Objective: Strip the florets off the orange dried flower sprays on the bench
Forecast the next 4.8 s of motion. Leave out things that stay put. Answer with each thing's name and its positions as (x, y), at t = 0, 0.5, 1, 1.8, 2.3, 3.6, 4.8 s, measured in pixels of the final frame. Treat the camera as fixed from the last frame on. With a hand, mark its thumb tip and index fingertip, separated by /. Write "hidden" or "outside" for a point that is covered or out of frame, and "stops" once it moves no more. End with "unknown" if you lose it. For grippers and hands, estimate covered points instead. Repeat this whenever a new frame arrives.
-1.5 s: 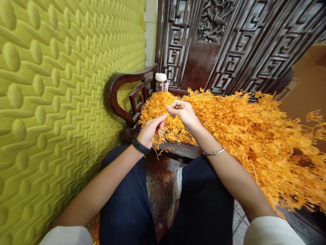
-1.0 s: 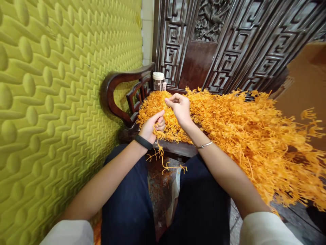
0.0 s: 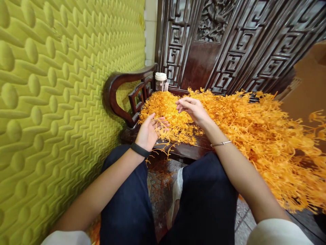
nearly bare orange flower stem: (163, 144) (159, 142) (164, 149) (168, 150) (168, 152) (163, 149) (158, 152)
left hand: (154, 114)/(162, 116) (152, 115)/(155, 117) (167, 117)/(165, 122) (166, 116)/(167, 114) (156, 117)/(167, 119) (155, 116)/(158, 124) (149, 114)/(146, 128)
right hand: (180, 101)/(178, 105) (159, 129)/(160, 126) (165, 114)/(169, 110) (171, 103)/(172, 100) (189, 105)/(190, 102) (165, 132)/(164, 129) (164, 117)/(164, 116)

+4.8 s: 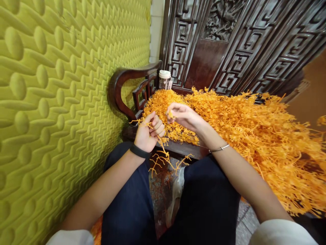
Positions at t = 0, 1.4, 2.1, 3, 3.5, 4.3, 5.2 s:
nearly bare orange flower stem: (163, 150) (168, 145) (170, 143) (165, 138) (164, 150) (171, 146) (196, 129)
left hand: (155, 112)/(152, 126) (152, 110)/(157, 121) (149, 107)/(156, 121) (152, 105)/(152, 118) (150, 116)/(154, 126) (145, 109)/(169, 108) (145, 114)/(158, 108)
right hand: (170, 115)/(169, 114) (178, 118)/(172, 111) (167, 130)/(166, 133) (164, 116)/(169, 123) (219, 95)/(216, 96) (182, 110)/(181, 117) (186, 105)/(188, 111)

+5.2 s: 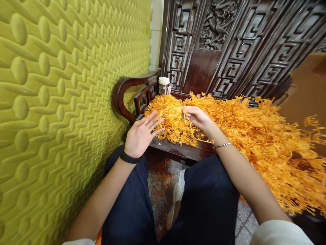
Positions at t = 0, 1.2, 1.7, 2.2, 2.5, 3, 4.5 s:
nearly bare orange flower stem: (193, 131) (170, 164) hidden hidden hidden hidden hidden
left hand: (145, 118)/(157, 112) (142, 117)/(157, 111) (139, 117)/(155, 111) (147, 118)/(162, 115) (161, 120)/(173, 119) (190, 125)/(200, 126) (263, 124)/(267, 114)
right hand: (183, 109)/(184, 114) (168, 158)/(172, 159) (164, 168)/(164, 168) (191, 112)/(190, 113) (218, 102)/(216, 96) unknown

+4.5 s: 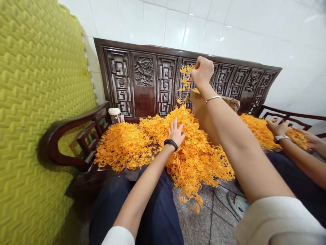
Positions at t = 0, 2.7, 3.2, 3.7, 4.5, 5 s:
right hand: (200, 69)/(196, 68) (152, 118)/(149, 110) unknown

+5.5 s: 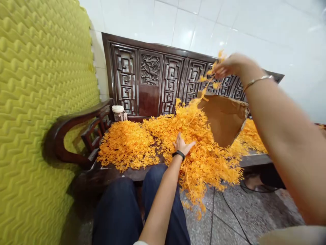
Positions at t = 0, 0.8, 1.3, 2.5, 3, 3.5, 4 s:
orange flower spray with florets: (208, 83) (226, 106) (244, 144) (270, 200) (243, 195) (229, 203) (215, 216)
left hand: (197, 141)/(182, 132) (197, 132)/(196, 118) (184, 132)/(184, 126) (188, 137)/(181, 121) (202, 146)/(211, 138) (193, 154)/(192, 144) (177, 120)/(180, 118)
right hand: (216, 58)/(218, 72) (224, 106)/(217, 107) (249, 150)/(248, 151) (312, 227)/(301, 237) (272, 218)/(259, 219) (253, 221)/(246, 230) outside

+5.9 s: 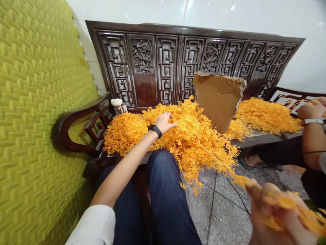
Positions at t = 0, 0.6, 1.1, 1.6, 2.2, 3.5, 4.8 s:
orange flower spray with florets: (234, 177) (171, 157) (173, 166) (167, 152) (173, 153) (142, 128) (148, 138)
left hand: (177, 124)/(172, 120) (174, 133)/(173, 142) (174, 151)/(174, 161) (162, 133)/(167, 141) (169, 137)/(173, 146) (145, 100)/(147, 111) (146, 134)/(151, 139)
right hand: (294, 212)/(274, 202) (179, 219)/(165, 186) (176, 147)/(170, 135) (161, 115)/(170, 113) (168, 89)/(179, 96) (167, 117)/(157, 113) (182, 80)/(184, 76)

